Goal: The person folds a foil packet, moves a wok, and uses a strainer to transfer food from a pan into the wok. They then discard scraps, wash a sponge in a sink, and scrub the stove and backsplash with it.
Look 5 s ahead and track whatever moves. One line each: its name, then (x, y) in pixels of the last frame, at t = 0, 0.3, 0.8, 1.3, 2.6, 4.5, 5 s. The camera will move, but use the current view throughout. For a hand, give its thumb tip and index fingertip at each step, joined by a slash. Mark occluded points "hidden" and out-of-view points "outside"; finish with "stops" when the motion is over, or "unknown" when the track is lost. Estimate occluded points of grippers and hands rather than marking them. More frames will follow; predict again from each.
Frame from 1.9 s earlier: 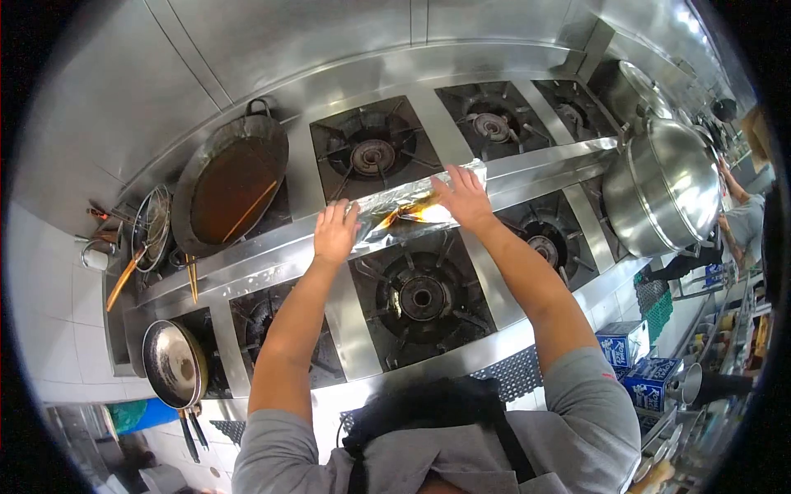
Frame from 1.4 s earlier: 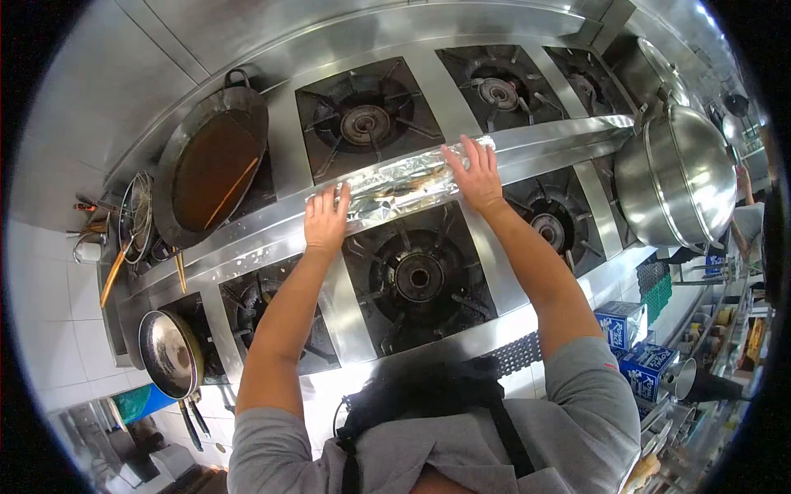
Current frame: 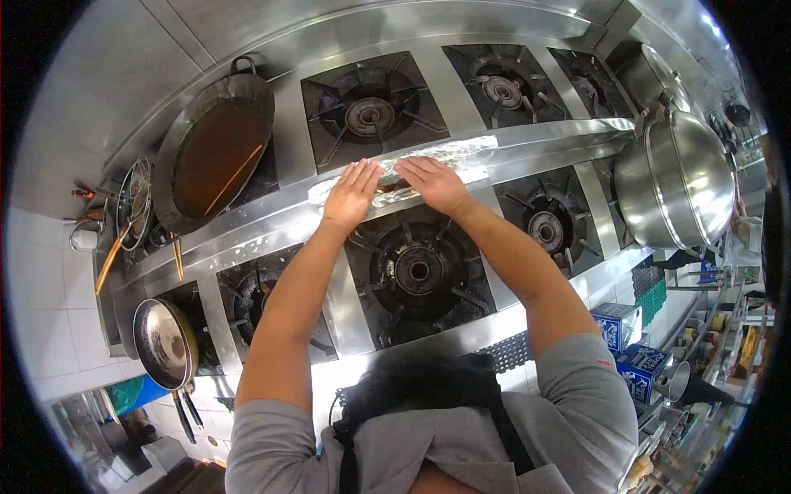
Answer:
beige cloth: hidden hidden hidden hidden (169, 394) hidden (179, 431)
left hand: (370, 187)/(377, 168) (350, 197)/(363, 173) (325, 225)/(295, 185) (316, 416)/(306, 405) (182, 406)/(168, 403) unknown
right hand: (417, 182)/(403, 168) (465, 161)/(452, 149) (474, 196)/(481, 166) (423, 341)/(420, 322) (267, 430)/(264, 419) unknown

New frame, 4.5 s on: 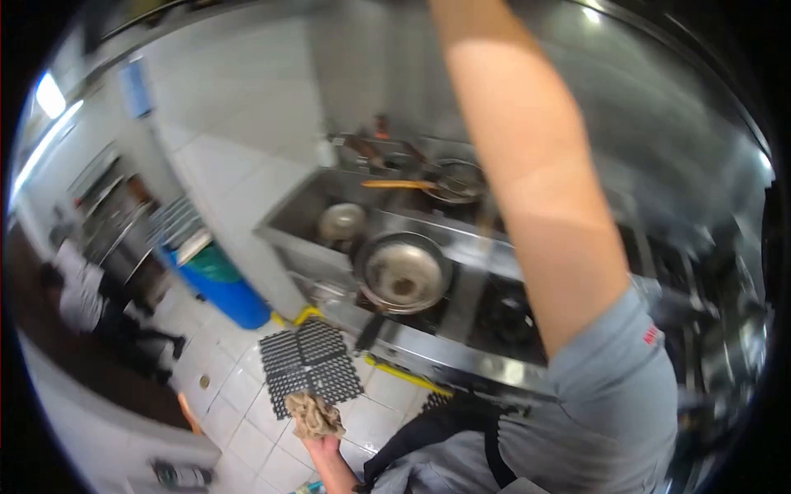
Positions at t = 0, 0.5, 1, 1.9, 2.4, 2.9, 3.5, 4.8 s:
large two-handled wok of oil: (545, 207) (545, 207) (545, 207) (548, 212) (585, 223) (627, 300) (626, 343) (622, 335)
beige cloth: hidden (460, 311) (502, 232) (518, 209) (544, 217) (582, 291) (587, 342) (564, 356)
light purple cloth: hidden (618, 294) (638, 225) (585, 187) (629, 204) (680, 285) (672, 334) (687, 334)

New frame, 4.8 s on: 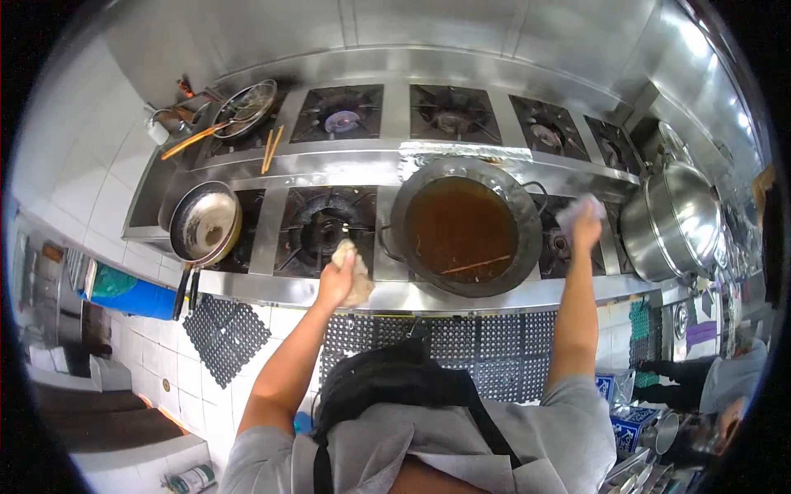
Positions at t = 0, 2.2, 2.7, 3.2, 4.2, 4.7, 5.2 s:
beige cloth: (352, 273) hidden hidden hidden (215, 325) (270, 276) (273, 284)

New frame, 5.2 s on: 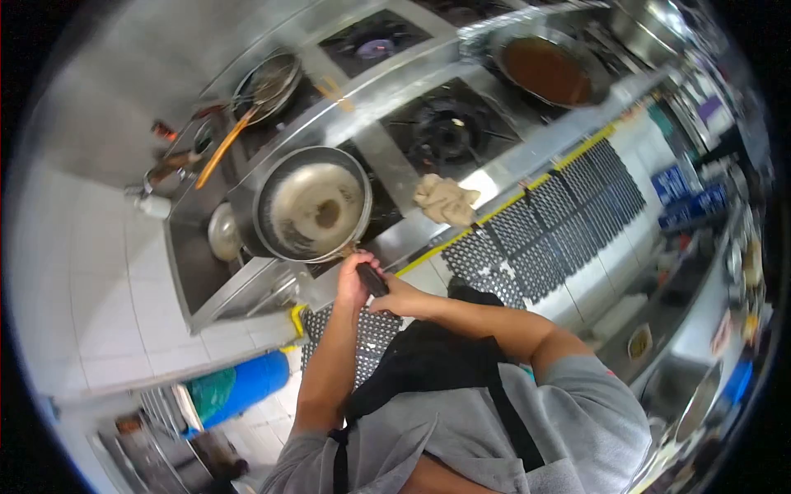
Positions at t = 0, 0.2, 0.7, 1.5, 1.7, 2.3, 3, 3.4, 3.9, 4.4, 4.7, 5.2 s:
stacked worn frying pans with black handles: (314, 205) (319, 187) (561, 262) (545, 183) hidden hidden hidden hidden hidden hidden hidden hidden
black frying pan with reddish handle: (267, 89) (267, 89) (267, 89) (267, 89) (267, 89) (267, 89) (267, 89) (267, 89) (267, 89) (253, 105) (254, 107) (335, 87)
wire strainers with wooden handle: (274, 79) (274, 79) (274, 79) (274, 79) (274, 79) (274, 79) (273, 77) (296, 81) (309, 87) (277, 92) (265, 97) (303, 77)
left hand: (363, 254)/(365, 252) (382, 276)/(376, 265) (464, 322)/(464, 297) (462, 220)/(462, 195) (458, 218)/(458, 192) (442, 202)/(426, 188) (223, 151)/(214, 137) (204, 124)/(200, 106) (224, 115)/(224, 106) (238, 155)/(239, 154) (250, 143)/(257, 147) (321, 150)/(322, 156)
right hand: (371, 305)/(375, 281) (387, 329)/(389, 303) (508, 363)/(511, 354) (543, 222)/(545, 226) (536, 216)/(538, 213) (534, 322)/(535, 322) (448, 351)/(452, 349) (442, 380)/(441, 383) (429, 368)/(432, 369) (415, 337)/(425, 339) (436, 373)/(437, 374) (525, 342)/(525, 344)

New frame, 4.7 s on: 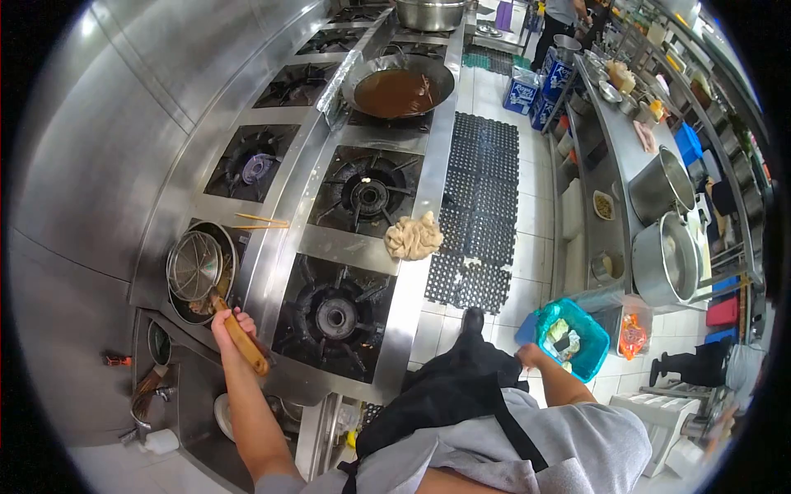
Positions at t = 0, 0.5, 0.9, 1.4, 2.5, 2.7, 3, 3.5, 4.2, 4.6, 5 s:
black frying pan with reddish handle: (201, 274) (286, 199) (385, 61) (431, 21) (415, 44) (415, 44) (415, 44) (415, 44) (415, 44) (417, 42) (425, 21)
wire strainers with wooden handle: (195, 266) (238, 214) (343, 59) (415, 14) (403, 45) (403, 45) (403, 45) (403, 45) (403, 46) (406, 42) (389, 6)
left hand: (226, 309)/(235, 309) (326, 253)/(327, 261) (436, 90)/(429, 95) (471, 29)/(469, 32) (499, 108)/(498, 116) (555, 193)/(559, 195) (559, 193)/(560, 199) (518, 221)/(518, 226) (463, 40)/(467, 44) (464, 35)/(466, 37) (479, 18)/(479, 20)
right hand: (516, 356)/(516, 357) (541, 281)/(541, 283) (554, 203)/(553, 207) (573, 184)/(573, 188) (522, 93)/(524, 97) (524, 101)/(522, 100) (511, 107)/(509, 106) (491, 35)/(493, 42) (458, 25)/(459, 32) (462, 21)/(462, 25) outside

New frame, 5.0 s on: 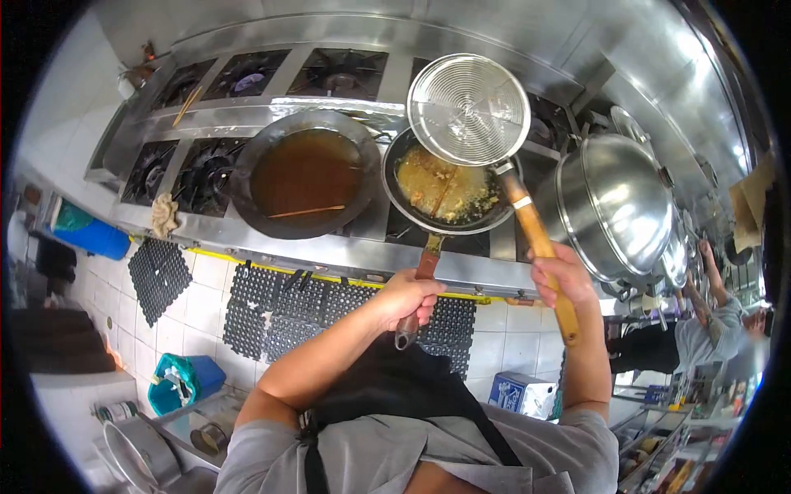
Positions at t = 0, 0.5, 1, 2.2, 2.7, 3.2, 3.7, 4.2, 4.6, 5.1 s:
black frying pan with reddish handle: (450, 179) (288, 176) (116, 311) (125, 190) (209, 133) (265, 119) (311, 137) (249, 108) (222, 134) (260, 99)
wire strainers with wooden handle: (468, 110) (322, 89) (112, 248) (181, 105) (297, 153) (308, 161) (311, 172) (319, 158) (323, 137) (309, 154)
left hand: (443, 285)/(434, 285) (291, 325)/(279, 329) (154, 380)/(155, 389) (117, 281)/(113, 285) (189, 241)/(184, 244) (213, 234)/(207, 230) (206, 237)/(202, 230) (210, 235)/(203, 232) (215, 245)/(211, 250) (206, 236)/(196, 232)
right hand: (537, 264)/(530, 257) (427, 242)/(425, 231) (150, 314)/(150, 310) (153, 240)/(157, 238) (285, 250)/(289, 251) (303, 245)/(307, 249) (310, 254)/(309, 257) (327, 253)/(324, 254) (336, 243)/(331, 243) (323, 252)/(321, 253)

